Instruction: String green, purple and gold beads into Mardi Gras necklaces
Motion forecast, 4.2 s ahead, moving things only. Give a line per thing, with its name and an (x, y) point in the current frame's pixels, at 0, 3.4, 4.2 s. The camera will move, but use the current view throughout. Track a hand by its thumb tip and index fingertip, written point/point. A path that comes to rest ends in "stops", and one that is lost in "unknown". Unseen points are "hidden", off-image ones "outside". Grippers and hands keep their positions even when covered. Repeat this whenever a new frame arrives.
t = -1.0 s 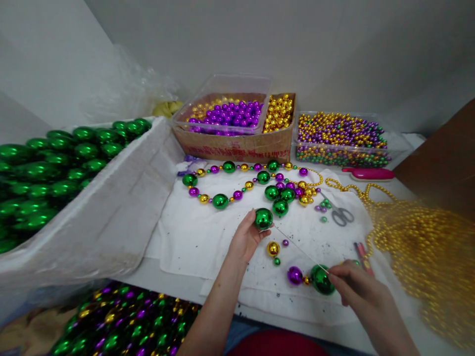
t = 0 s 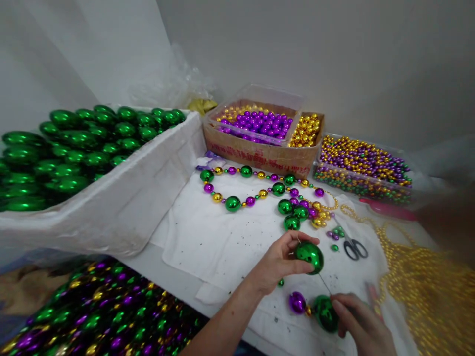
left hand: (314, 268)/(311, 239) (342, 217)/(341, 219) (339, 223)/(338, 219)

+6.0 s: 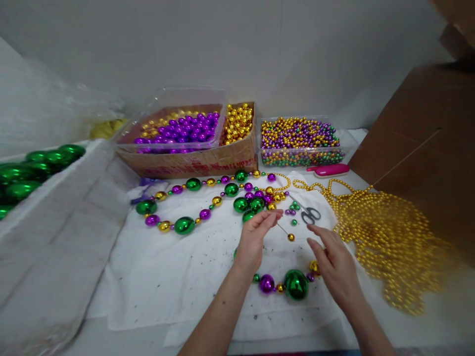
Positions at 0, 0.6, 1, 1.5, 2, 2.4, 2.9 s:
small gold bead: (291, 237) (302, 262) stops
medium purple bead: hidden hidden hidden hidden hidden (269, 207) (261, 218)
long beading needle: (279, 223) (317, 216) (313, 233) (312, 234) (313, 235) (315, 233) (294, 254)
left hand: (277, 215)/(281, 217) (271, 216)/(274, 212) (289, 222)/(293, 222) (266, 199)/(269, 200) (273, 204)/(274, 202) (266, 204)/(271, 197) (259, 218)/(260, 213)
right hand: (308, 240)/(303, 227) (329, 236)/(322, 233) (327, 251)/(321, 249) (327, 253)/(319, 253) (326, 255)/(320, 253) (329, 255)/(322, 251) (324, 287)/(315, 278)

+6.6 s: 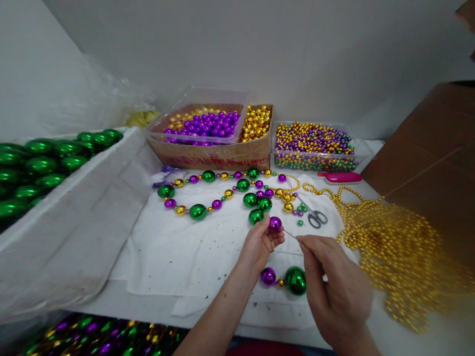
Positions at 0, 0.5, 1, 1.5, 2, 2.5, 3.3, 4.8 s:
medium purple bead: (275, 225) (273, 225) (282, 226) (295, 226) (318, 245) (314, 250) stops
small green bead: (300, 223) (300, 223) (300, 223) (300, 223) (300, 223) (295, 220) (285, 215) (316, 257)
long beading needle: (295, 237) (291, 234) (298, 236) (303, 234) (299, 202) (320, 220) (306, 238) (306, 244)
left hand: (269, 214)/(276, 223) (269, 215)/(272, 222) (276, 217)/(280, 223) (282, 210)/(292, 214) (305, 200)/(318, 199) (304, 224)/(310, 221) (282, 215)/(286, 211) (282, 206)/(284, 207)
right hand: (307, 253)/(295, 242) (302, 246)/(292, 238) (307, 248)/(297, 239) (309, 241)/(300, 235) (308, 223)/(303, 223) (334, 239)/(326, 234) (328, 265)/(319, 259) (323, 270)/(317, 269)

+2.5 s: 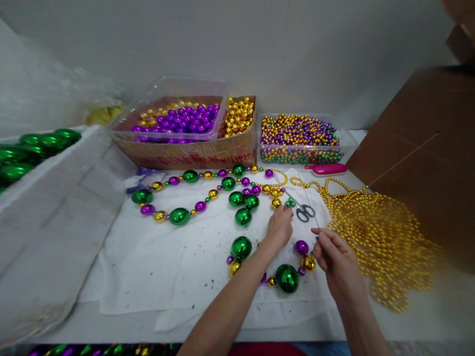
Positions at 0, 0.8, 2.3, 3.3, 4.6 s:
medium purple bead: (301, 248) (301, 248) (301, 248) (301, 248) (271, 254)
small green bead: (282, 218) (271, 214) (277, 250) stops
medium gold bead: (277, 204) (277, 204) (272, 208) (281, 215) (275, 233)
long beading needle: (307, 218) (294, 237) (294, 242) (293, 240) (273, 191)
left hand: (293, 221)/(298, 218) (269, 214)/(272, 210) (269, 204)/(271, 205) (277, 213)/(280, 210) (275, 198)/(286, 200)
right hand: (321, 236)/(313, 231) (316, 263)/(308, 256) (312, 268)/(306, 267) (306, 262)/(302, 263) (308, 225)/(303, 210)

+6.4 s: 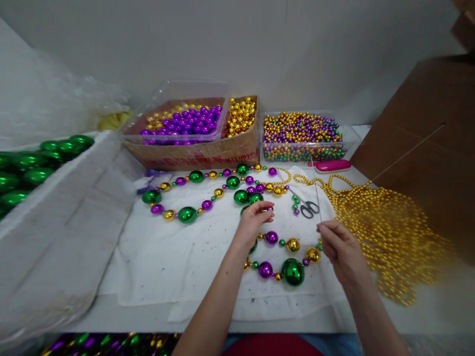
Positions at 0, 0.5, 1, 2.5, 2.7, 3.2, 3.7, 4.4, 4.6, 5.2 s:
medium gold bead: (292, 245) (292, 245) (292, 245) (292, 245) (292, 245) (292, 245) (292, 245) (285, 236) (282, 239) (276, 246)
small purple bead: (270, 210) (257, 211) (253, 212) (256, 214) (256, 214) (258, 214) (288, 242) (285, 246) (285, 247) (283, 250)
long beading needle: (316, 194) (285, 235) (300, 233) (283, 242) (283, 242) (283, 240) (271, 208) (285, 197) (329, 185) (320, 197)
left hand: (273, 210)/(273, 206) (256, 208)/(259, 206) (251, 210)/(255, 208) (254, 212)/(257, 211) (253, 210)/(255, 214) (256, 211)/(256, 215) (276, 211)/(276, 213) (298, 238)/(299, 226) (294, 240)/(297, 242) (281, 246)/(283, 232)
right hand: (321, 228)/(321, 228) (303, 257)/(299, 252) (318, 262)/(313, 253) (312, 276)/(304, 270) (311, 276)/(303, 269) (310, 275)/(302, 269) (293, 227)/(290, 217) (305, 200)/(300, 205) (328, 196)/(325, 199) (342, 213)/(344, 218)

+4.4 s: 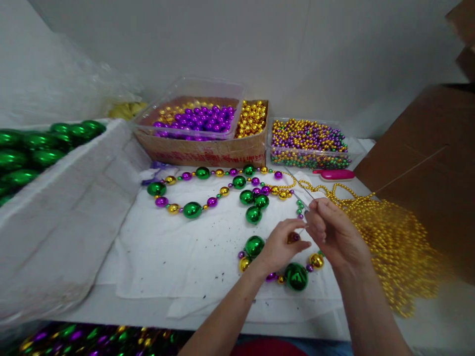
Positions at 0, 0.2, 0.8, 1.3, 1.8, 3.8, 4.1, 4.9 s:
medium gold bead: (293, 237) (289, 240) (280, 248) (277, 244) stops
large green bead: (254, 215) (254, 215) (254, 215) (254, 214) (246, 212) (256, 229) (266, 234) (289, 239)
long beading needle: (300, 199) (345, 190) (332, 202) (324, 209) (279, 242) hidden hidden (297, 194)
left hand: (307, 241)/(308, 229) (300, 243)/(302, 245) (286, 248)/(288, 234) (265, 221)/(259, 210) (246, 210)/(246, 206) (280, 244)/(256, 202) (286, 248)/(267, 208) (297, 184)/(306, 183)
right hand: (321, 203)/(315, 208) (343, 201)/(339, 204) (353, 219)/(354, 224) (324, 235)/(320, 239) (302, 276)/(296, 271) unknown

